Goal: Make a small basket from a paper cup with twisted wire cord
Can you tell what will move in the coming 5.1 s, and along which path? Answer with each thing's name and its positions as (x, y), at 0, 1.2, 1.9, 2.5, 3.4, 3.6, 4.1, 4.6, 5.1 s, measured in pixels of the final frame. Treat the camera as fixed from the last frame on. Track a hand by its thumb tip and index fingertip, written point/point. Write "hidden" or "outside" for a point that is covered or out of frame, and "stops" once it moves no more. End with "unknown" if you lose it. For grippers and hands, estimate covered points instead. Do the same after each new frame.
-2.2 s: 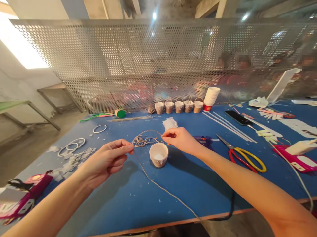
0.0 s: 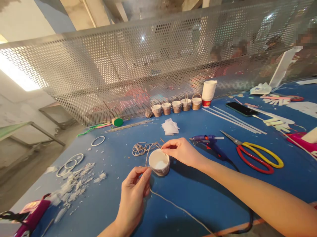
twine-wrapped paper cup: (159, 163) (159, 163) (159, 163) (159, 163) (146, 131) (146, 133) stops
twisted wire cord with twine tail: (147, 165) (146, 164) (147, 163) (143, 161) (130, 148) (127, 146) (144, 157) (150, 159) (157, 166)
left hand: (151, 169)/(150, 174) (152, 167)/(150, 172) (153, 166)/(152, 171) (148, 166)/(147, 170) (131, 142)/(128, 147) (132, 148)/(129, 152) (145, 159)/(140, 165) (152, 162)/(146, 169) (161, 169)/(153, 175)
right hand: (162, 151)/(159, 152) (161, 151)/(159, 153) (162, 150)/(159, 152) (161, 143)/(158, 144) (151, 134)/(149, 136) (151, 137)/(147, 133) (173, 135)/(169, 128) (166, 134)/(163, 139) (179, 145)/(171, 141)

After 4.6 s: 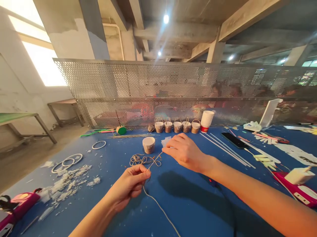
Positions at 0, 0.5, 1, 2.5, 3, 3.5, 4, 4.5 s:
twisted wire cord with twine tail: (150, 168) (154, 177) (154, 175) (155, 177) (150, 167) (150, 167) (152, 172) (153, 172)
blue hot glue gun: (210, 179) (210, 179) (210, 179) (210, 179) (210, 179) (192, 161) (172, 172) (170, 173)
left hand: (152, 171)/(145, 177) (158, 180)/(149, 185) (156, 178)/(147, 182) (158, 181)/(149, 185) (153, 170)/(147, 174) (154, 172)/(149, 175) (156, 175)/(150, 180) (157, 176)/(150, 181)
right hand: (168, 148)/(164, 153) (176, 162)/(170, 157) (172, 163)/(175, 166) (175, 163)/(173, 163) (212, 179)/(217, 183) (191, 165)/(190, 168) (172, 180)/(175, 186) (172, 182)/(173, 189)

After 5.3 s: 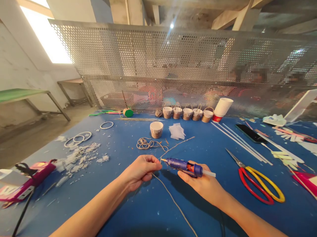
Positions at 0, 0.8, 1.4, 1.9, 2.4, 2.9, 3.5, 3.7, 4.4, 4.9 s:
twisted wire cord with twine tail: (161, 159) (161, 158) (161, 158) (161, 159) (161, 158) (156, 153) (162, 156) (162, 156) (163, 154) (162, 153)
blue hot glue gun: (187, 167) (187, 166) (187, 169) (187, 167) (188, 164) (200, 153) (202, 159) stops
left hand: (164, 166)/(158, 167) (164, 165)/(156, 166) (164, 166)/(156, 166) (164, 166)/(156, 167) (164, 166)/(155, 166) (161, 159)/(152, 160) (167, 163)/(161, 166) (166, 164)/(161, 166) (162, 157)/(157, 160) (162, 156)/(156, 162)
right hand: (180, 171)/(181, 177) (181, 171)/(181, 178) (180, 172)/(182, 179) (180, 171)/(180, 177) (182, 169)/(185, 176) (198, 157)/(196, 157) (163, 164)/(163, 163) (163, 165)/(164, 165) (171, 162)/(171, 165) (168, 163)/(168, 169)

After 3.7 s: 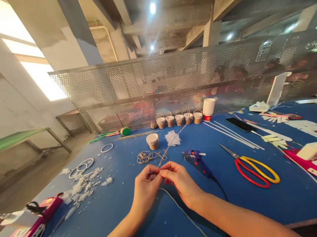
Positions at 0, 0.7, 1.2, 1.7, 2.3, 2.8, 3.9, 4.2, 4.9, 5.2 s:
left hand: (164, 172)/(160, 175) (159, 166)/(157, 170) stops
right hand: (160, 173)/(162, 173) (166, 168)/(168, 171) (165, 170)/(166, 175) (164, 169)/(165, 175) (164, 169)/(165, 175) (164, 169)/(165, 175) stops

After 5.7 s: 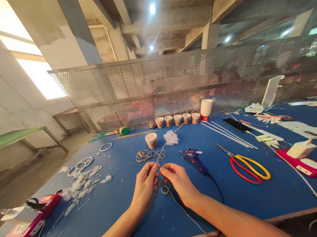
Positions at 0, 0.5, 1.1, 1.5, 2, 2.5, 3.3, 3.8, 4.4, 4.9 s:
twisted wire cord with twine tail: (158, 161) (156, 160) (155, 160) (156, 161) (157, 162) (162, 159) (175, 159) stops
left hand: (158, 164)/(158, 169) (157, 163)/(157, 167) (156, 163)/(156, 168) (161, 165)/(156, 168) (161, 164)/(157, 166) (168, 162)/(162, 164) (180, 163)/(173, 164) stops
right hand: (159, 169)/(161, 175) (160, 167)/(162, 174) (160, 169)/(161, 175) (160, 174)/(161, 177) (194, 163)/(195, 162) (193, 158)/(191, 162) (193, 164)/(200, 173) (193, 165)/(201, 174) stops

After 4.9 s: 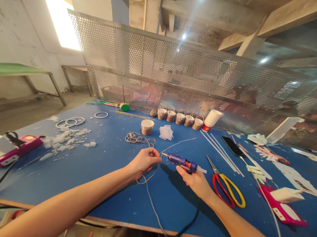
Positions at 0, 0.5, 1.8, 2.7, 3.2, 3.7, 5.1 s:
twisted wire cord with twine tail: (162, 154) (161, 153) (157, 145) (159, 147) (157, 146) (157, 147) (156, 148)
blue hot glue gun: (184, 163) (183, 164) (189, 160) stops
left hand: (165, 159)/(158, 157) (164, 159)/(158, 157) (161, 152)/(153, 151) (150, 147)/(154, 150) (158, 152)/(152, 153) (159, 151)/(154, 154) (158, 149)/(152, 152)
right hand: (177, 167)/(181, 178) (176, 168)/(182, 179) (170, 168)/(171, 163) (159, 151)/(159, 153) (159, 151)/(159, 153) (158, 151)/(158, 153) (156, 151)/(156, 154)

